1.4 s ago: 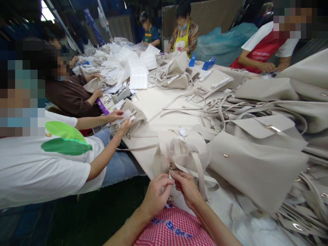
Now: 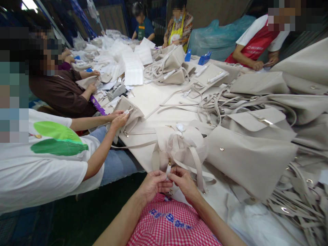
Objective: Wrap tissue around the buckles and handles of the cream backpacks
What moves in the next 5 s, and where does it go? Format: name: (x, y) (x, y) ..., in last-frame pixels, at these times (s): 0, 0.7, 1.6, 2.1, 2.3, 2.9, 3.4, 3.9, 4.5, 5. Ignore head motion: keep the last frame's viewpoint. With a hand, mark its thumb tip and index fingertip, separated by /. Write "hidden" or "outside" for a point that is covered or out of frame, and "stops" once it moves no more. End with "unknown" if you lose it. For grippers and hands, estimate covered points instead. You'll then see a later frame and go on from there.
cream backpack: (180, 150) (181, 148) (182, 139) (186, 141) (185, 138) (182, 146) (180, 146) (181, 146) (179, 149) (179, 149)
small white tissue wrap: (168, 170) (169, 167) (174, 157) (175, 158) (175, 157) (170, 161) (168, 162) (168, 163) (166, 165) (167, 166)
left hand: (169, 175)/(166, 178) (170, 171)/(167, 174) (176, 162)/(171, 163) (175, 166)/(173, 164) (175, 164)/(174, 161) (171, 165)/(169, 168) (168, 166)/(168, 169) (167, 165)/(169, 170) (166, 165)/(164, 170) (166, 168)/(165, 173)
right hand: (168, 174)/(170, 176) (168, 165)/(168, 171) outside outside unknown

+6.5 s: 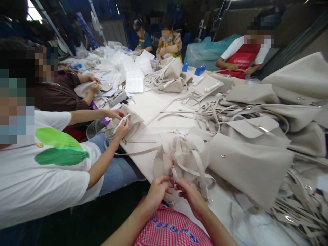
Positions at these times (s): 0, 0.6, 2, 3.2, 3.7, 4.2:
cream backpack: (182, 156) (182, 156) (182, 157) (180, 161) (163, 121) (150, 91)
cream backpack: (249, 167) (249, 167) (249, 167) (249, 167) (249, 167) (243, 157)
left hand: (170, 186)/(173, 181) (170, 184)/(170, 186) (176, 184)/(173, 188) (179, 163)/(180, 167) unknown
right hand: (176, 179)/(172, 181) (174, 179)/(173, 185) (174, 180)/(174, 189) unknown

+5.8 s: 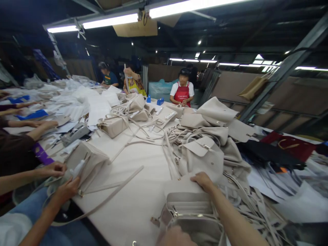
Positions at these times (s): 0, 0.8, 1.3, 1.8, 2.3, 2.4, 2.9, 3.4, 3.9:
cream backpack: (190, 215) (191, 230) (209, 222) (216, 223) (203, 230) (195, 228) (209, 237) (198, 226) (199, 229)
cream leather tag with metal buckle: hidden hidden hidden (236, 210) (201, 218) (199, 218) (204, 238) (193, 227) (193, 233)
left hand: (139, 190)/(140, 200) (166, 174)/(166, 169) (198, 181)/(191, 186) (196, 180)/(191, 193) (193, 193)/(193, 199) (187, 194)/(186, 189) (199, 218)/(210, 223) (198, 230)/(183, 221) outside
right hand: (188, 171)/(188, 172) (215, 230)/(211, 230) (235, 227)/(223, 219) (239, 206)/(228, 207) (198, 217)/(195, 221) (196, 209)/(191, 206) (200, 241)/outside (197, 235)/(190, 229) (194, 225)/(191, 219)

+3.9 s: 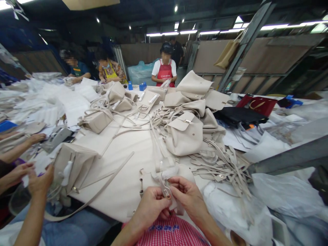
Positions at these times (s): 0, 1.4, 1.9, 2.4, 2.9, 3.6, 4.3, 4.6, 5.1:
cream backpack: (167, 188) (167, 188) (167, 188) (167, 188) (167, 188) (167, 189) (175, 191) (165, 175) (165, 175)
cream leather tag with metal buckle: (168, 193) (169, 186) (165, 182) (172, 189) (170, 181) (167, 185) (181, 210) (183, 208) (176, 195)
left hand: (172, 202)/(171, 203) (174, 190)/(173, 193) (175, 200)/(174, 211) (168, 195)/(166, 207) (166, 189)/(171, 191) (167, 196)/(174, 199) (168, 176)/(170, 179) (173, 197)/(172, 203) (182, 184)/(182, 181)
right hand: (167, 187)/(167, 183) (173, 192)/(174, 181) (171, 189)/(173, 178) (172, 195)/(175, 179) (174, 191)/(173, 186) (170, 189)/(165, 188) (186, 217)/(180, 219) (183, 211)/(181, 220) (179, 204)/(174, 206)

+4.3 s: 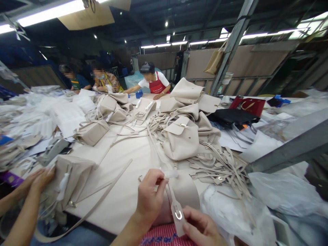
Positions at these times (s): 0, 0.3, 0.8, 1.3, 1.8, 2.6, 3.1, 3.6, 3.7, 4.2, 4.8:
cream backpack: (172, 197) (162, 184) stops
cream leather tag with metal buckle: (178, 215) (179, 214) (173, 201) (165, 191) (167, 191) (167, 190) (166, 188) (172, 201) (169, 198) (163, 192) (161, 195)
white tissue sheet: hidden hidden (222, 239) (222, 239) (220, 238) (225, 243) (227, 238) (192, 186) (175, 182) (145, 188) (140, 185)
left hand: (163, 181)/(165, 184) (170, 203)/(169, 209) (178, 189)/(178, 186) (169, 180)/(170, 186) (173, 181)/(172, 186) (172, 180)/(171, 184) (171, 177)/(171, 181) (172, 186)/(172, 189) (170, 186)/(170, 190) (167, 181)/(164, 188) (162, 182)/(162, 190)
right hand: (182, 222)/(177, 225) (179, 216)/(178, 227) (178, 210)/(173, 213) (219, 242)/(213, 230) outside/(217, 245) outside/(224, 240) (224, 244)/(222, 242) (202, 195)/(199, 190) (188, 191)/(187, 187) (176, 196)/(172, 183) (166, 183)/(163, 184)

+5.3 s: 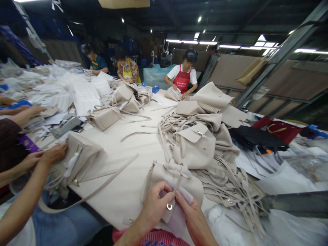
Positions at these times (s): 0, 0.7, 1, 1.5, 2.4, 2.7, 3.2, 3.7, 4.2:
cream leather tag with metal buckle: (169, 207) (173, 218) (171, 215) (170, 219) (170, 215) (171, 210) (178, 209) (192, 201) (192, 202)
white tissue sheet: (179, 210) (176, 206) (175, 209) (175, 212) (177, 211) (176, 204) (181, 208) (194, 195) (191, 197)
left hand: (173, 195)/(170, 196) (175, 209)/(171, 200) (173, 216)/(169, 200) (173, 221)/(172, 205) (171, 212)/(177, 201) (166, 213)/(173, 212) (181, 200)/(178, 207) (193, 189)/(188, 195) (192, 191)/(190, 185)
right hand: (176, 192)/(170, 191) (176, 191)/(170, 192) (178, 194)/(170, 197) (181, 194)/(172, 198) (183, 185)/(176, 181) (175, 187)/(175, 176) (178, 185)/(177, 172) (189, 210)/(190, 203) (197, 214)/(195, 214)

